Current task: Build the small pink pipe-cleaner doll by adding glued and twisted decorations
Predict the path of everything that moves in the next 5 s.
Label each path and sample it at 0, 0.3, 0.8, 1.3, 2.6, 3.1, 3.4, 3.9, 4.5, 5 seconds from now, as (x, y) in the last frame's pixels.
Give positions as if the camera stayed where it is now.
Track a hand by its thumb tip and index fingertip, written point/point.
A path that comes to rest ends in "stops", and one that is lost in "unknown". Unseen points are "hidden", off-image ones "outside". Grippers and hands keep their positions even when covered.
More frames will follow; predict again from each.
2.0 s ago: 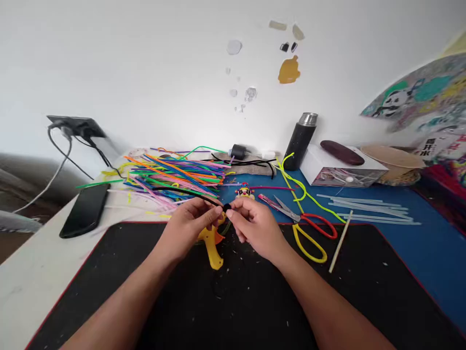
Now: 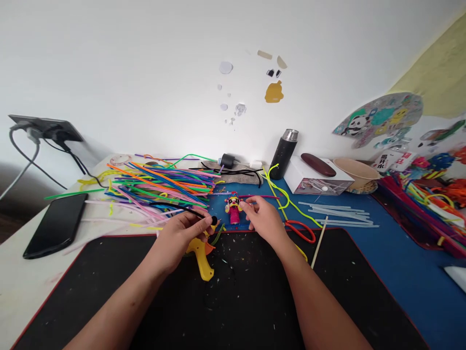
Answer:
black pipe cleaner: (188, 209) (179, 204) (196, 208) (197, 199) (208, 196) (212, 197) (216, 198) (203, 199) (196, 232) (195, 220)
small pink pipe-cleaner doll: (234, 209) (234, 209) (234, 209) (234, 202) (235, 200) (242, 193) (252, 182) (263, 184) (264, 177) (261, 177)
left hand: (215, 217)/(212, 224) (206, 212)/(206, 220) (234, 221)/(228, 226) (234, 210)/(229, 220) (237, 212)/(226, 222) (242, 211)/(232, 222) (249, 210)/(241, 212) (235, 205)/(229, 210) (232, 218)/(240, 217) (234, 216)/(236, 219)
right hand: (241, 203)/(245, 206) (246, 207)/(246, 215) (240, 215)/(241, 222) (241, 213)/(242, 221) (237, 212)/(236, 220) (235, 206)/(236, 212) (244, 199)/(242, 206) (246, 199)/(245, 208) (253, 206)/(240, 209) (247, 210)/(241, 218)

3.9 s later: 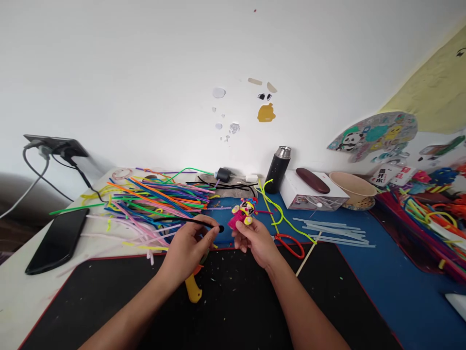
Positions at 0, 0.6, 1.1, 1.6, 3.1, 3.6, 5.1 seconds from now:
black pipe cleaner: (192, 221) (180, 258) (181, 245) (185, 236) (178, 233) (166, 218) (168, 215)
small pink pipe-cleaner doll: (242, 215) (239, 220) (237, 222) (239, 222) (241, 220) (232, 214) (224, 215)
scissors with red and yellow handles: (280, 240) (280, 240) (280, 240) (280, 240) (280, 240) (280, 240) (271, 242)
left hand: (222, 227)/(218, 231) (217, 242)/(225, 243) (220, 240)/(222, 243) (222, 241)/(219, 244) (212, 235)/(211, 234) (197, 219)/(196, 221) (194, 217)/(195, 219)
right hand: (235, 220)/(235, 226) (239, 230)/(229, 229) (233, 234)/(230, 239) (231, 235)/(227, 236) (234, 229)/(232, 234) (225, 221)/(229, 228) (281, 256)/(276, 238)

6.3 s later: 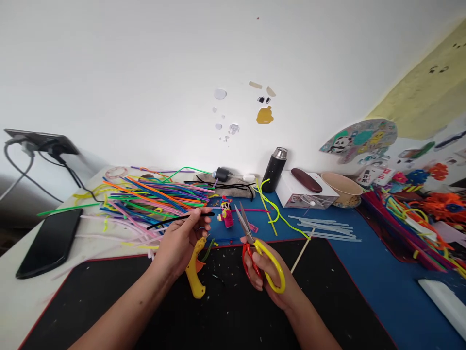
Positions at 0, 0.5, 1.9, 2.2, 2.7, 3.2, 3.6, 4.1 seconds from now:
black pipe cleaner: (178, 218) (178, 213) (183, 220) (185, 221) (188, 219) (194, 218) (196, 217) (186, 217)
scissors with red and yellow handles: (254, 248) (233, 265) (231, 263) (231, 263) (234, 265) (236, 269) (239, 268) (266, 247)
left hand: (203, 210)/(209, 212) (206, 210)/(203, 213) (215, 219)/(210, 226) (216, 219)/(210, 226) (218, 220)/(213, 227) (226, 225)/(219, 232) (231, 229)/(220, 236) (216, 224)/(208, 230)
right hand: (252, 251)/(242, 242) (224, 278)/(221, 262) (219, 267)/(220, 257) (219, 269)/(221, 259) (226, 268)/(222, 264) (226, 270)/(224, 271) (228, 269)/(226, 273) (260, 247)/(262, 240)

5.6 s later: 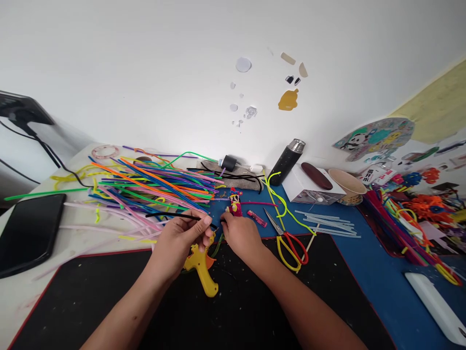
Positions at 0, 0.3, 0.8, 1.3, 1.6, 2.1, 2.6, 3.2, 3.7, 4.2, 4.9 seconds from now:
black pipe cleaner: (181, 215) (182, 216) (201, 224) (211, 230) (219, 226) (213, 220) (215, 220) (223, 218) (211, 221) (212, 222) (236, 225)
left hand: (216, 218)/(209, 224) (215, 218)/(210, 225) (230, 227)/(220, 232) (246, 241)/(239, 243) (245, 246)/(240, 244) (237, 236)/(231, 240) (237, 236)/(230, 244) (242, 247)/(229, 249) (234, 237)/(229, 238) (235, 238)/(230, 242) (242, 246)/(234, 250)
right hand: (225, 223)/(222, 219) (231, 225)/(228, 224) (250, 252)/(244, 253) (240, 245)/(239, 254) (244, 247)/(239, 259) (243, 245)/(240, 247) (241, 248)/(239, 252) (238, 251)/(234, 258) (237, 244)/(236, 247) (240, 241)/(240, 248) (238, 257)/(241, 261)

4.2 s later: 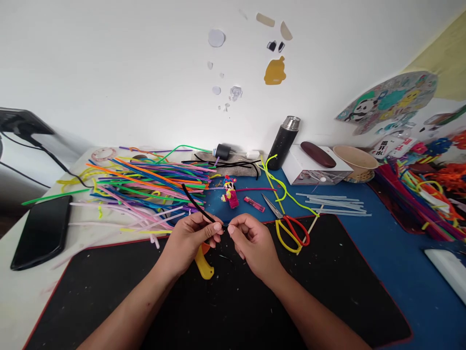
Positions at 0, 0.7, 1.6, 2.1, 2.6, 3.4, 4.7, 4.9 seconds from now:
black pipe cleaner: (200, 209) (226, 211) (202, 208) (217, 204) (202, 202) (203, 207) (198, 211) (199, 210)
left hand: (223, 223)/(220, 227) (230, 230)/(224, 235) (224, 224)/(217, 228) (221, 223)/(218, 229) (220, 218)/(213, 224) (225, 225)/(217, 231) stops
right hand: (229, 226)/(231, 233) (230, 241)/(233, 245) (226, 229)/(229, 232) (225, 236)/(227, 238) (223, 224)/(225, 228) (227, 230)/(229, 232) (228, 220)/(230, 224) (228, 219)/(230, 226)

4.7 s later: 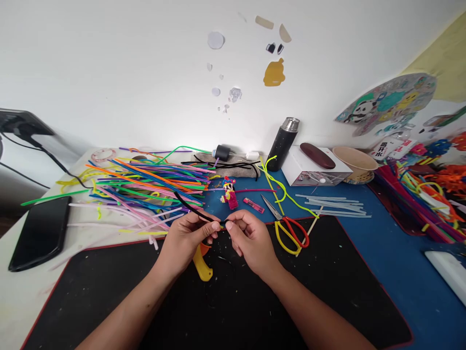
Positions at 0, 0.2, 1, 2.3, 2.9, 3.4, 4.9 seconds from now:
black pipe cleaner: (197, 212) (198, 211) (210, 205) (226, 211) (202, 219) (214, 207) (232, 223)
left hand: (221, 223)/(219, 224) (222, 224)/(218, 227) (222, 222)/(218, 230) (226, 231)/(223, 237) (225, 228)/(220, 230) (222, 226)/(218, 229) (229, 232)/(228, 239)
right hand: (227, 221)/(229, 225) (227, 221)/(229, 227) (228, 229)/(228, 232) (229, 240)/(231, 244) (230, 223)/(232, 228) (227, 235)/(229, 237) (229, 240)/(236, 245)

